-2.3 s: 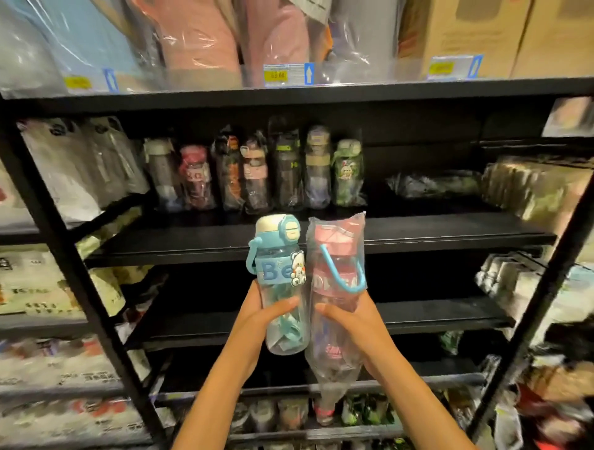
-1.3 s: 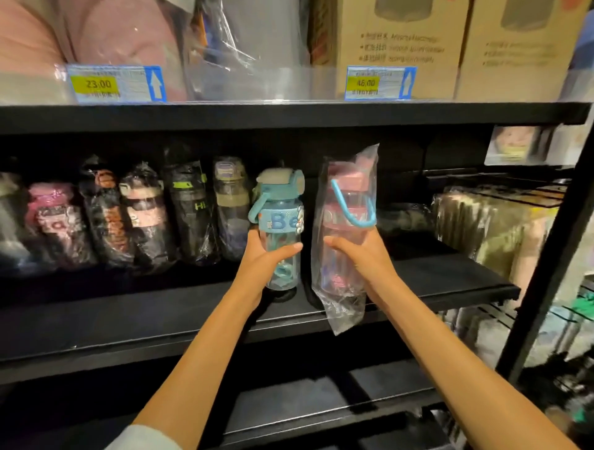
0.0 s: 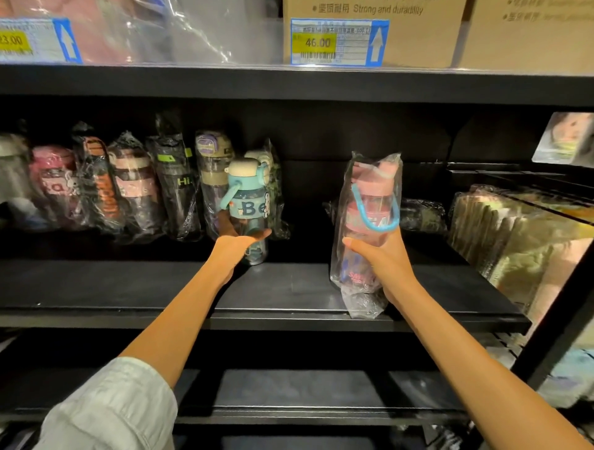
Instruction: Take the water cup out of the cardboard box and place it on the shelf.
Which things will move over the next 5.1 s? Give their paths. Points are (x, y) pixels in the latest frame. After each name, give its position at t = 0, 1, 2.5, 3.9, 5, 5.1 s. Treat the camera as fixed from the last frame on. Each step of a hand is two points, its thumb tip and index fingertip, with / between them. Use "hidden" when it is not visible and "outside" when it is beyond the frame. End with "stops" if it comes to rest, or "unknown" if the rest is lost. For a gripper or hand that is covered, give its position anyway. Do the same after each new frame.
blue "Be" water bottle: (248, 211) (233, 205) (220, 209) stops
bagged pink bottle with blue handle: (367, 230) (277, 218) (266, 206) stops
bagged clear bottle with olive lid: (410, 216) (410, 216) (410, 216) (394, 215) (333, 187) (326, 186)
left hand: (270, 228)/(248, 227) (252, 226)/(232, 197) (361, 242)/(356, 208) (388, 236)/(387, 203) (334, 184)/(319, 176) (327, 189)/(312, 181)
right hand: (346, 242)/(365, 213) (258, 237)/(266, 232) (409, 275)/(415, 264) (414, 327)/(408, 276) stops

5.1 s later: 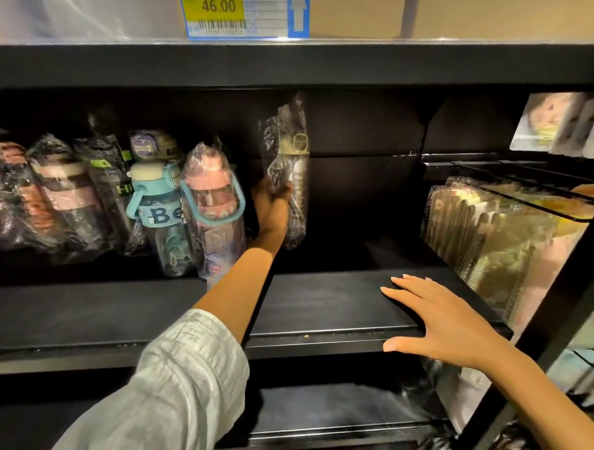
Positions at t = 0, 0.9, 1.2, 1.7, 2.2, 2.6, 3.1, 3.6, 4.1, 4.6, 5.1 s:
bagged clear bottle with olive lid: (291, 186) (272, 186) (270, 186) (270, 187) (270, 185) (271, 193) stops
left hand: (291, 190)/(275, 181) (287, 198)/(261, 178) (285, 198)/(255, 179) (287, 197)/(257, 181) (295, 220)/(262, 212) (256, 316)/(239, 301) outside unknown
right hand: (387, 346)/(380, 283) (388, 344)/(380, 283) (387, 344)/(380, 283) (387, 343)/(381, 283) (391, 315)/(376, 285) (304, 351)/(297, 302) outside outside outside outside outside

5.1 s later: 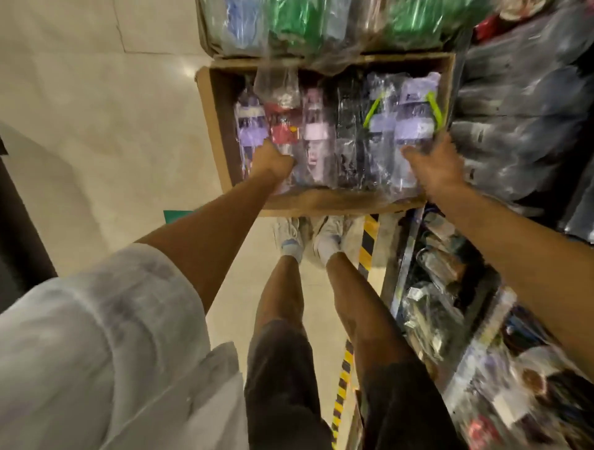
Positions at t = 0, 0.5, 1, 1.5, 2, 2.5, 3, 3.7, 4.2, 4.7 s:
bagged clear bottle with red lid: (285, 141) (286, 138) (286, 138) (287, 136) (296, 162) hidden hidden hidden hidden hidden
bagged lavender bottle with green handle: (415, 133) (410, 133) (405, 136) (407, 136) (429, 150) hidden hidden hidden hidden hidden
left hand: (295, 162)/(274, 148) (301, 154)/(277, 147) (305, 156)/(282, 148) (309, 152)/(275, 143) (313, 181)/(284, 167) unknown
right hand: (399, 144)/(429, 136) (394, 137)/(431, 137) (376, 135)/(418, 132) (382, 141)/(414, 136) (410, 160)/(434, 149) unknown

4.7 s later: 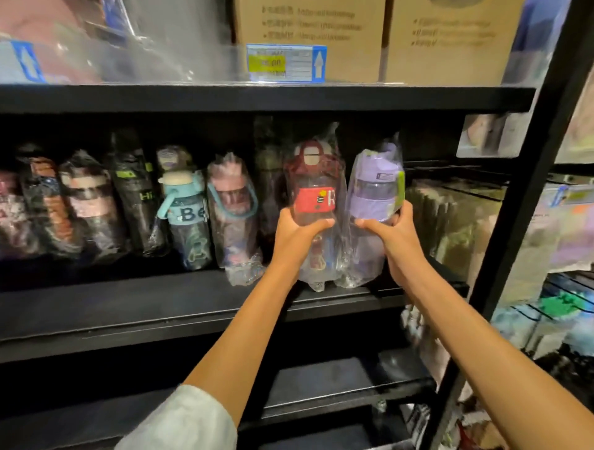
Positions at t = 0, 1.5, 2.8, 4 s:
bagged clear bottle with red lid: (315, 212) (307, 188) (312, 184) hidden
bagged lavender bottle with green handle: (371, 215) (342, 189) (351, 186) hidden
left hand: (332, 222)/(309, 211) (325, 197)/(301, 183) (321, 206)/(294, 189) outside
right hand: (354, 222)/(381, 202) (332, 202)/(352, 189) (344, 201)/(357, 196) outside

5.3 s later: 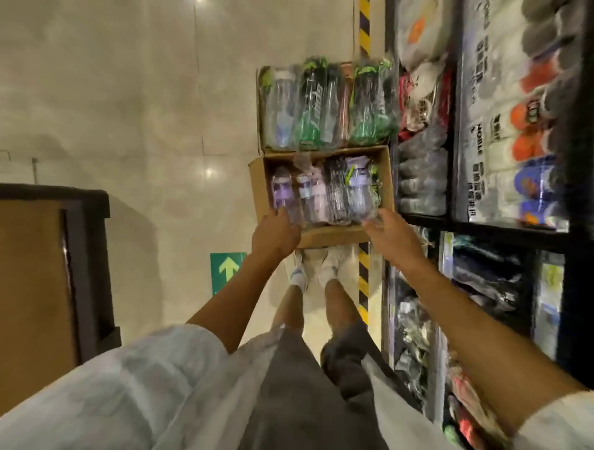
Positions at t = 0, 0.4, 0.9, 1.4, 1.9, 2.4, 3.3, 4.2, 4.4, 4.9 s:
bagged purple bottle with cream-rimmed lid: (284, 194) (284, 194) (295, 195) (296, 194) (306, 194) (393, 133) hidden hidden hidden hidden
second bagged lavender bottle with green handle: (358, 186) (358, 186) (356, 185) (356, 183) (371, 185) (522, 164) hidden hidden hidden hidden
left hand: (295, 224)/(286, 218) (297, 208)/(283, 207) (303, 198)/(284, 201) (305, 195)/(291, 198) (319, 202)/(311, 199) (419, 162)/(401, 127) unknown
right hand: (361, 219)/(372, 217) (348, 194)/(359, 189) (342, 189)/(369, 183) (346, 190)/(362, 184) (357, 193)/(372, 185) (495, 169)/(517, 163) unknown

